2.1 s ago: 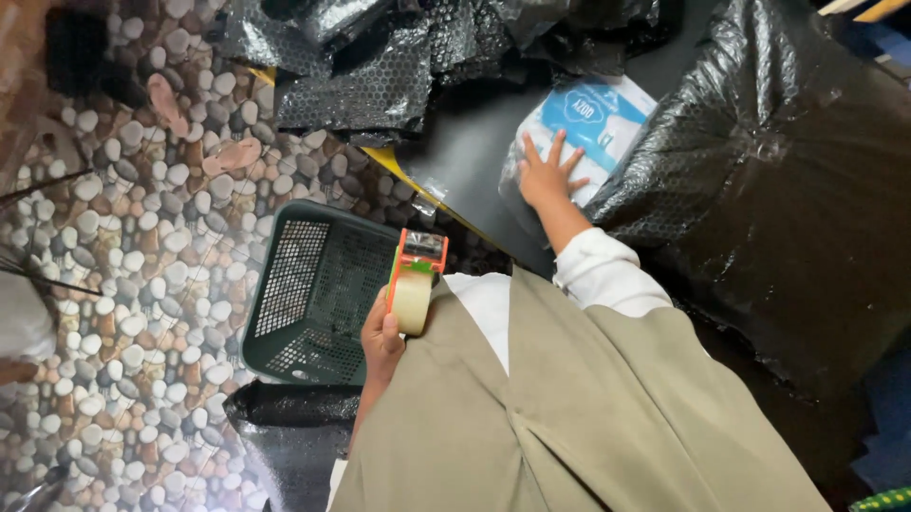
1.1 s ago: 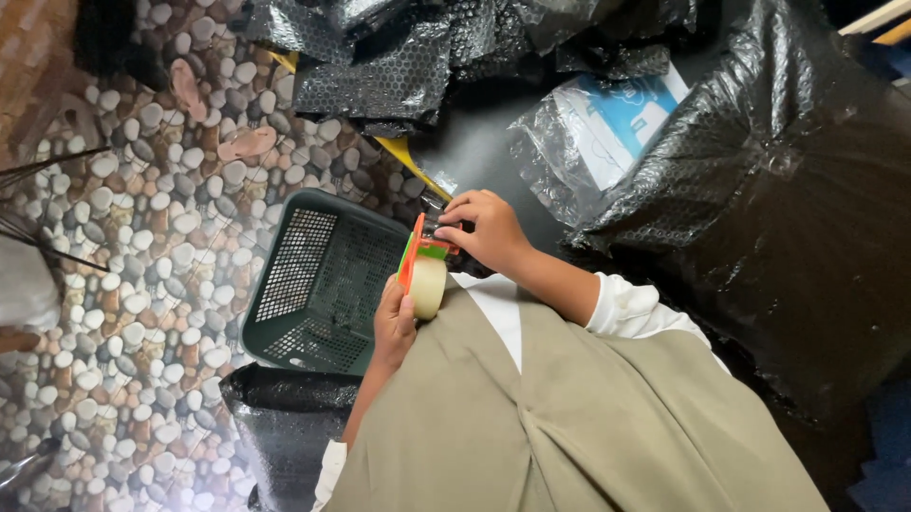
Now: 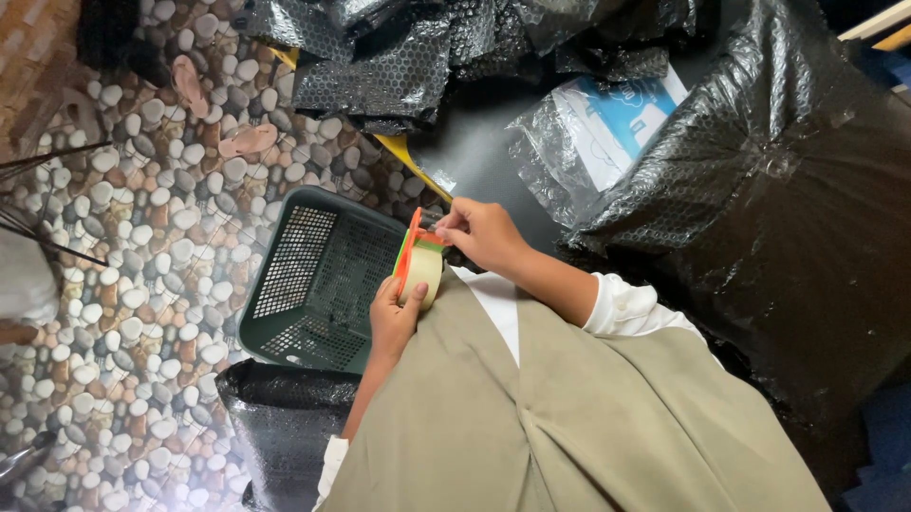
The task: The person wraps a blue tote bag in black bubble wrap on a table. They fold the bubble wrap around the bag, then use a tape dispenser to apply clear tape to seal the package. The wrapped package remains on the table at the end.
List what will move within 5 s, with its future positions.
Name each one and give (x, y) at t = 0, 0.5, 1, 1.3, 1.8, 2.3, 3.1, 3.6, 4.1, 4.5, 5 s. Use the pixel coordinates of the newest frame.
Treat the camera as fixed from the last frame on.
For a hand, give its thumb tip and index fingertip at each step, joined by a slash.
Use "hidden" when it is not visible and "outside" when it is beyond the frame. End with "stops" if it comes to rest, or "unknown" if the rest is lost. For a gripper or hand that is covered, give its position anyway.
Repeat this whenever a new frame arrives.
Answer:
orange tape dispenser: (420, 259) (424, 259) (429, 273) (432, 278) (407, 283) (401, 280) (409, 262) (407, 259) (419, 263) (428, 270) (429, 278)
clear tape piece: hidden hidden (468, 220) (471, 227) (460, 254) (457, 218) hidden hidden hidden hidden hidden
left hand: (423, 287)/(411, 291) (426, 284)/(409, 278) (419, 306)/(401, 304) (419, 309)/(407, 307) (396, 334)/(405, 324) (388, 328)/(391, 323) (402, 299)/(402, 284) (419, 287)/(409, 294) (428, 293)/(415, 287) (424, 301)/(410, 305) (419, 309)/(413, 313)
right hand: (443, 235)/(452, 229) (453, 249)/(465, 247) (482, 200)/(494, 196) (476, 205)/(487, 204) (463, 240)/(470, 241) (459, 206)/(468, 202) (429, 234)/(430, 213) (442, 232)/(450, 233) (446, 249)/(455, 248) (474, 200)/(483, 199) (454, 217)/(459, 213)

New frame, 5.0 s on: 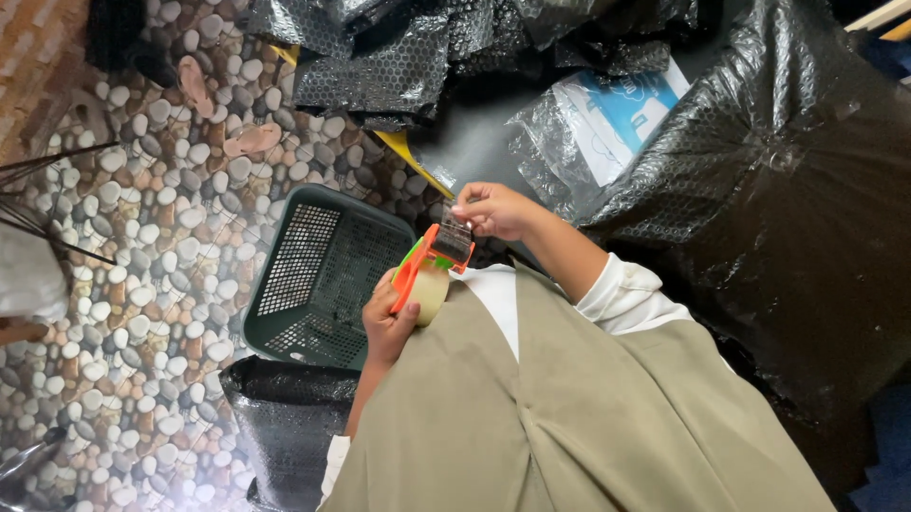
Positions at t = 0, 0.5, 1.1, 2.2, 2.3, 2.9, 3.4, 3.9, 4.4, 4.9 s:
orange tape dispenser: (428, 273) (416, 282) (405, 283) (452, 281) (465, 290) (489, 326) (503, 321) (521, 335) (525, 336) (509, 337)
clear tape piece: (455, 222) (459, 234) (480, 238) stops
clear tape piece: hidden hidden hidden hidden hidden hidden hidden (554, 280) (542, 278) (512, 278)
left hand: (418, 305)/(412, 309) (417, 330)/(404, 325) (395, 323)/(388, 324) (448, 315)/(446, 307) (463, 322)/(459, 319) (497, 345)/(489, 343) (522, 355)/(497, 353) (525, 373)/(504, 368) (522, 372)/(507, 373) (524, 383)/(499, 378)
right hand: (454, 213)/(459, 209) (464, 229)/(469, 226) (489, 228)/(498, 226) (490, 261)/(494, 250) (505, 273)/(509, 267) (523, 315)/(531, 313) (548, 321)/(557, 316) (575, 266)/(590, 261) (544, 268)/(553, 268) (510, 268)/(520, 262)

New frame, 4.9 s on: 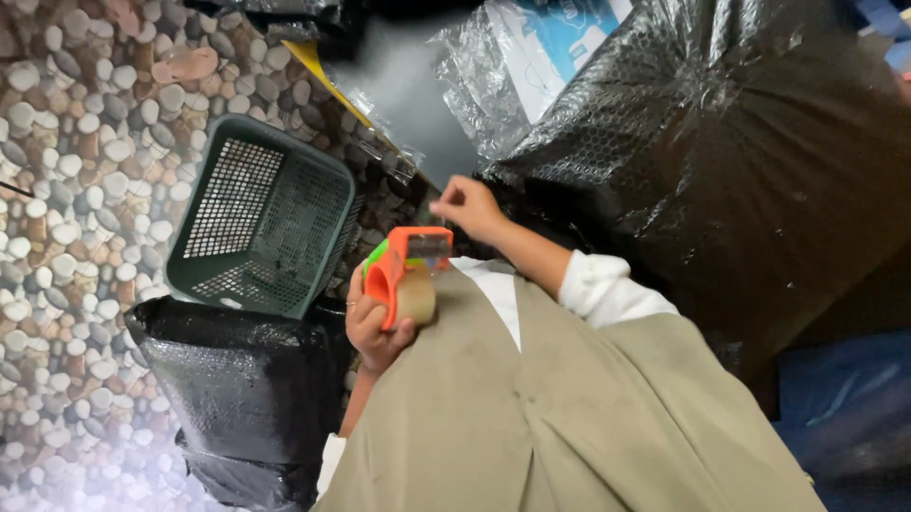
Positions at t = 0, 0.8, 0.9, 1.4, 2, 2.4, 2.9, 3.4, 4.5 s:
orange tape dispenser: (406, 274) (379, 265) (382, 262) (392, 270) (397, 271) (402, 279) (405, 283) (401, 284) (346, 230)
clear tape piece: (438, 222) (422, 194) stops
clear tape piece: hidden hidden hidden hidden hidden hidden hidden (434, 236) (401, 193)
left hand: (413, 322)/(395, 318) (380, 307)/(383, 293) (384, 304)/(388, 285) (395, 308)/(393, 304) (410, 304)/(400, 303) (413, 301)/(404, 297) (417, 312)/(400, 308) (400, 320)/(389, 317) (336, 267)/(319, 269)
right hand: (431, 208)/(443, 203) (410, 176)/(409, 164) (405, 213)/(400, 188) (413, 241)/(416, 221) (426, 246)/(431, 245) (429, 264)/(439, 261) (428, 265)/(438, 260) (432, 213)/(444, 211) (410, 167)/(426, 171)

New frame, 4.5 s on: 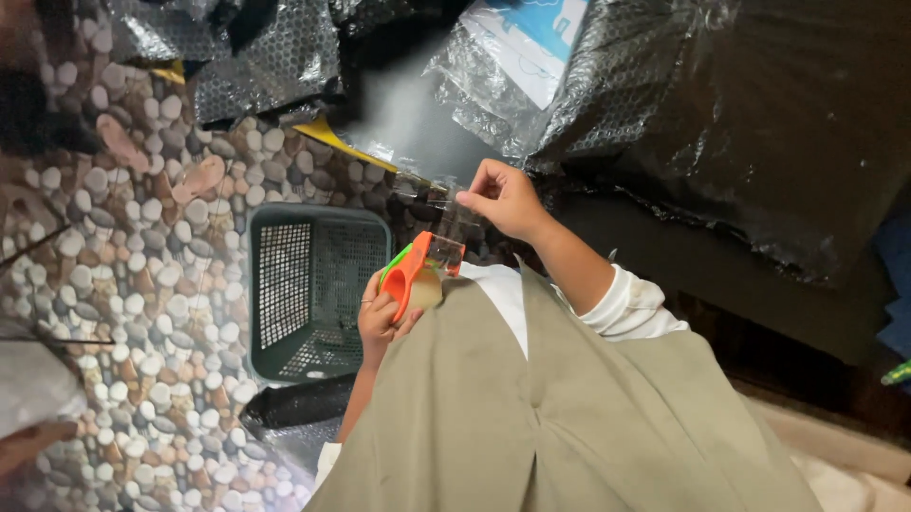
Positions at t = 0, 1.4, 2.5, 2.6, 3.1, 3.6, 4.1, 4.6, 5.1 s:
orange tape dispenser: (419, 273) (398, 265) (384, 168) (381, 122) (418, 80) (413, 88) stops
black bubble-wrapped package: (726, 92) (726, 92) (726, 92) (726, 92) (726, 92) (726, 92) (866, 107) outside outside
clear tape piece: (457, 222) (457, 244) (504, 222) (506, 219) hidden hidden hidden hidden hidden
left hand: (421, 309)/(405, 317) (395, 301)/(380, 310) (383, 191)/(374, 195) (386, 149)/(374, 154) (434, 121)/(411, 94) (619, 238)/(658, 217) (628, 207)/(641, 197) (659, 201)/(667, 194) (708, 178)/(707, 173)
right hand: (458, 196)/(472, 193) (458, 240)/(467, 239) (501, 223)/(512, 214) (503, 225)/(517, 214) (572, 261)/(575, 252) (660, 232)/(683, 209) (707, 215)/(702, 212) (722, 195)/(725, 205) (695, 205)/(728, 183)

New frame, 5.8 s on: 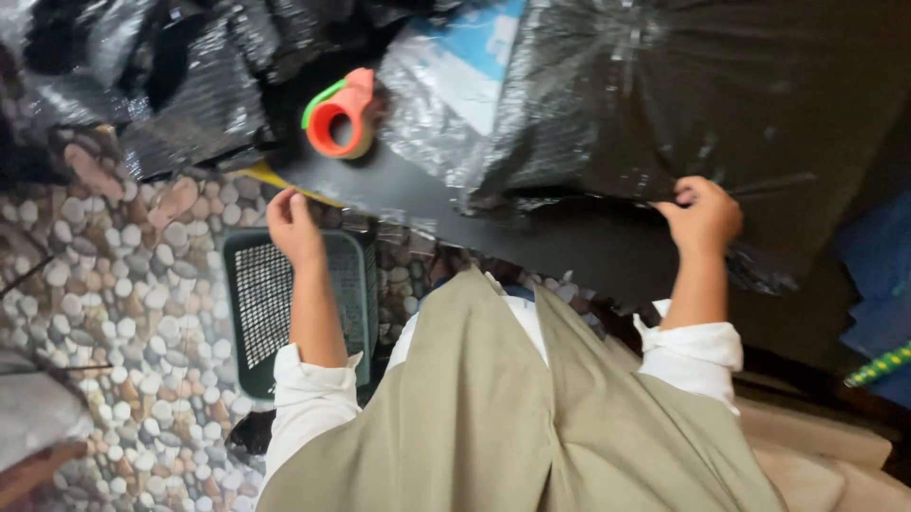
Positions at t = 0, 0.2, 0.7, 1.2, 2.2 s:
black bubble-wrapped package: (669, 100) (646, 100) (652, 110) (653, 123) (661, 148)
clear tape piece: hidden hidden (288, 188) (293, 192) (556, 267)
left hand: (298, 197)/(293, 191) (265, 203)/(254, 192) (291, 184)/(284, 180) (282, 198)/(283, 198) (548, 256)/(550, 256)
right hand: (661, 205)/(678, 189) (659, 203)/(679, 193) (653, 204)/(676, 197) (654, 206)/(674, 199) (653, 200)/(659, 185)

